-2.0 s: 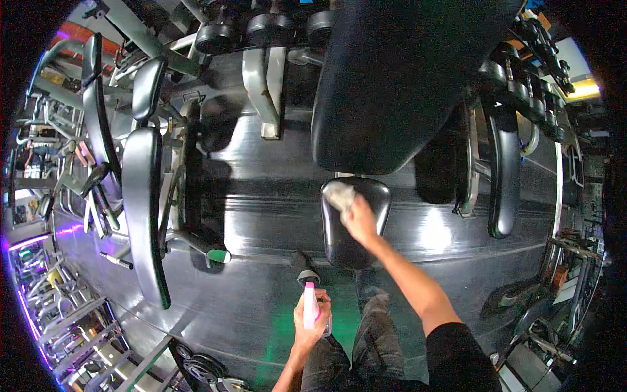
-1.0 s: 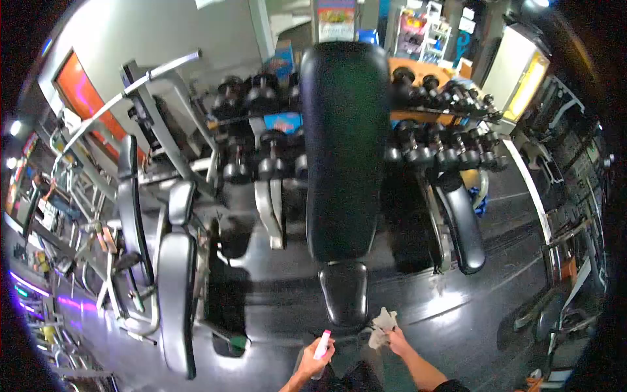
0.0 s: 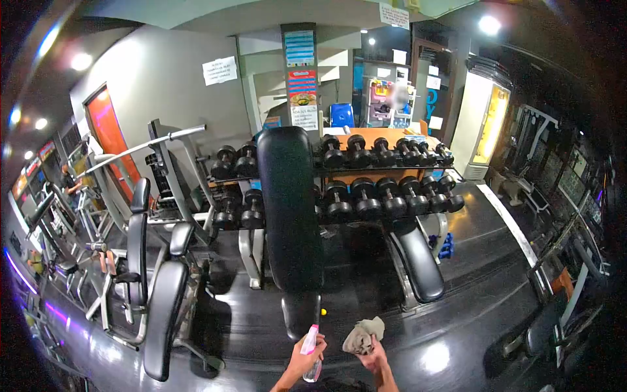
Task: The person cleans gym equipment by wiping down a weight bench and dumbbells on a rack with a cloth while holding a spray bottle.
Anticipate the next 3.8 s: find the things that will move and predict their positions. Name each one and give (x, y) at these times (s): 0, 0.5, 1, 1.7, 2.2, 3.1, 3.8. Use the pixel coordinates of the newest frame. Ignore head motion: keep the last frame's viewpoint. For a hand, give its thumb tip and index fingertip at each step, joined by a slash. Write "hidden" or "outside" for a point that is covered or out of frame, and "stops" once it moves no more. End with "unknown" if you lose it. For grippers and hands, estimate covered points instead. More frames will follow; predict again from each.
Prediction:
pink and white spray bottle: (311, 347) (343, 336) (356, 283) (344, 245) (363, 209) (324, 169) (311, 147)
beige cleaning cloth: (363, 336) (391, 333) (401, 290) (382, 242) (392, 201) (352, 161) (333, 156)
left hand: (325, 342)/(322, 335) (357, 332)/(356, 326) (368, 279)/(366, 274) (354, 240)/(350, 237) (370, 204)/(366, 203) (329, 165)/(326, 165) (315, 143)/(310, 144)
right hand: (374, 331)/(363, 328) (394, 335)/(393, 330) (404, 294)/(402, 292) (384, 241)/(383, 241) (397, 198)/(392, 199) (356, 157)/(347, 160) (337, 152)/(333, 157)

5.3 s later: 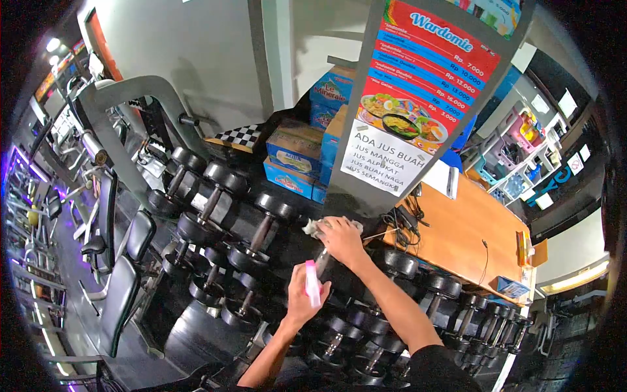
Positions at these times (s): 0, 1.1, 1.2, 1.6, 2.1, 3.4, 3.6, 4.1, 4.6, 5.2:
pink and white spray bottle: (312, 285) (294, 275) (296, 276) (290, 267) (301, 277) (294, 276) (297, 280) (303, 287) (303, 287) (307, 294)
beige cleaning cloth: (321, 228) (340, 250) (341, 261) (346, 239) (318, 221) (341, 209) (318, 220) (307, 223) (353, 245) (368, 211)
left hand: (324, 279)/(317, 264) (313, 278)/(311, 267) (314, 279)/(312, 267) (308, 272)/(305, 260) (317, 277)/(314, 265) (312, 278)/(312, 265) (313, 279)/(313, 268) (318, 285)/(317, 272) (317, 285)/(316, 280) (320, 291)/(317, 288)
right hand: (323, 234)/(320, 224) (344, 264)/(334, 248) (351, 273)/(343, 254) (348, 249)/(344, 232) (304, 235)/(307, 232) (339, 215)/(347, 207) (308, 225)/(308, 218) (308, 230)/(306, 225) (353, 257)/(355, 247) (366, 216)/(370, 214)

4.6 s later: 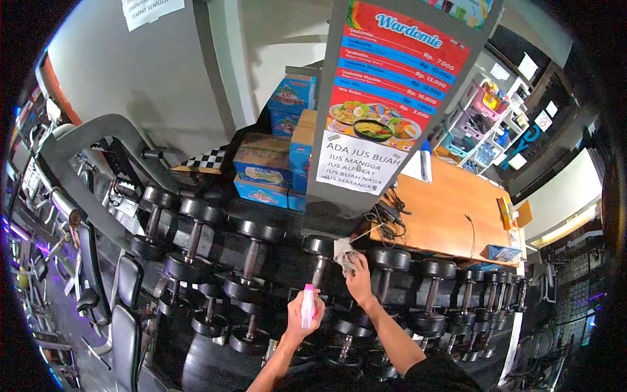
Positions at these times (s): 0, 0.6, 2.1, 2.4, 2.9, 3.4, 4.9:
beige cleaning cloth: (345, 253) (351, 216) (307, 226) (300, 231) (337, 259) (340, 265) (372, 281)
left hand: (321, 302)/(319, 298) (325, 306)/(322, 304) (325, 305)/(320, 294) (327, 306)/(322, 293) (327, 302)/(323, 293) (325, 304)/(320, 305) (309, 303)/(299, 292)
right hand: (347, 264)/(348, 255) (351, 221)/(354, 219) (309, 230)/(316, 231) (310, 233)/(313, 229) (343, 269)/(345, 266) (350, 256)/(346, 255) (390, 277)/(383, 264)

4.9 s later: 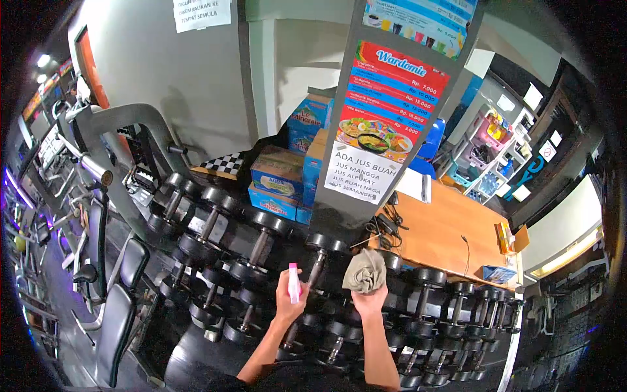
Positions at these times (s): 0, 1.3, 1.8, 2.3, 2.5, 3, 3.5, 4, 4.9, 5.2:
pink and white spray bottle: (294, 285) (309, 319) (295, 329) (287, 326) (298, 330) (276, 342) (285, 340) (293, 341) (273, 337) (279, 341)
beige cleaning cloth: (364, 271) (313, 266) (319, 286) (303, 275) (308, 281) (294, 283) (285, 295) (315, 307) (293, 286) (307, 307)
left hand: (306, 283)/(299, 270) (318, 320)/(314, 314) (307, 329)/(303, 321) (303, 325)/(296, 313) (312, 329)/(306, 317) (292, 341)/(285, 329) (300, 341)/(294, 332) (309, 342)/(306, 327) (289, 337)/(283, 322) (295, 339)/(291, 333)
right hand: (380, 269)/(375, 257) (316, 273)/(313, 263) (314, 276)/(319, 275) (306, 278)/(306, 271) (314, 282)/(314, 277) (279, 290)/(281, 288) (288, 299)/(285, 296) (322, 315)/(319, 305) (284, 293)/(284, 290) (313, 314)/(303, 308)

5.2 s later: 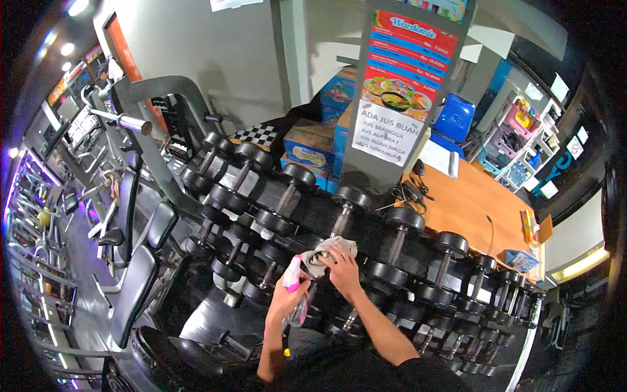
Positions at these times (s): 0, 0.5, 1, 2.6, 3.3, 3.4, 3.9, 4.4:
pink and white spray bottle: (293, 280) (296, 283) (291, 288) (305, 296) (307, 297) (307, 298) (297, 299) (293, 298)
beige cleaning cloth: (326, 255) (347, 258) (308, 237) (320, 238) (336, 299) (333, 288) (315, 271) (307, 271)
left hand: (310, 280)/(307, 273) (311, 280)/(308, 277) (307, 284)/(299, 271) (318, 293)/(313, 288) (320, 294)/(316, 289) (320, 294)/(316, 289) (310, 294)/(306, 289) (303, 291)/(300, 288)
right hand: (332, 263)/(323, 255) (346, 264)/(351, 254) (310, 238)/(306, 235) (308, 252)/(305, 247) (343, 285)/(341, 284) (340, 279)/(332, 274) (330, 268)/(324, 261) (317, 268)/(307, 261)

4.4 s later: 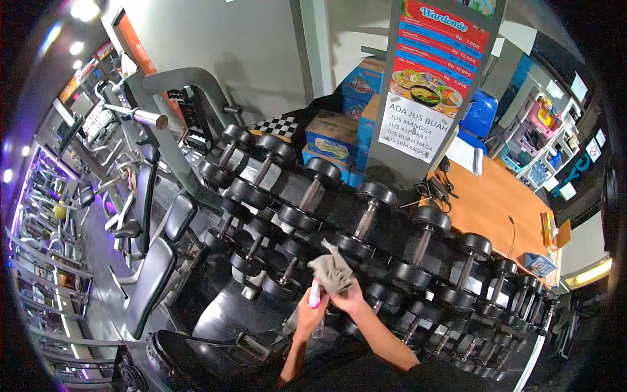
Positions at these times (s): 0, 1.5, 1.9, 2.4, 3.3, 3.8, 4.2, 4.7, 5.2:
beige cleaning cloth: (331, 270) (360, 266) (398, 252) (328, 238) (327, 239) (360, 261) (361, 245) (346, 251) (361, 232)
left hand: (326, 292)/(323, 288) (319, 291)/(313, 284) (330, 294)/(325, 288) (325, 291)/(320, 286) (330, 294)/(324, 286) (336, 295)/(333, 289) (339, 297)/(336, 290) (332, 293)/(330, 288) (330, 293)/(326, 287)
right hand: (341, 268)/(332, 261) (372, 262)/(364, 255) (391, 257)/(390, 254) (334, 241)/(329, 236) (335, 248)/(328, 244) (372, 270)/(370, 255) (370, 254)/(371, 236) (358, 263)/(358, 243) (368, 233)/(372, 217)

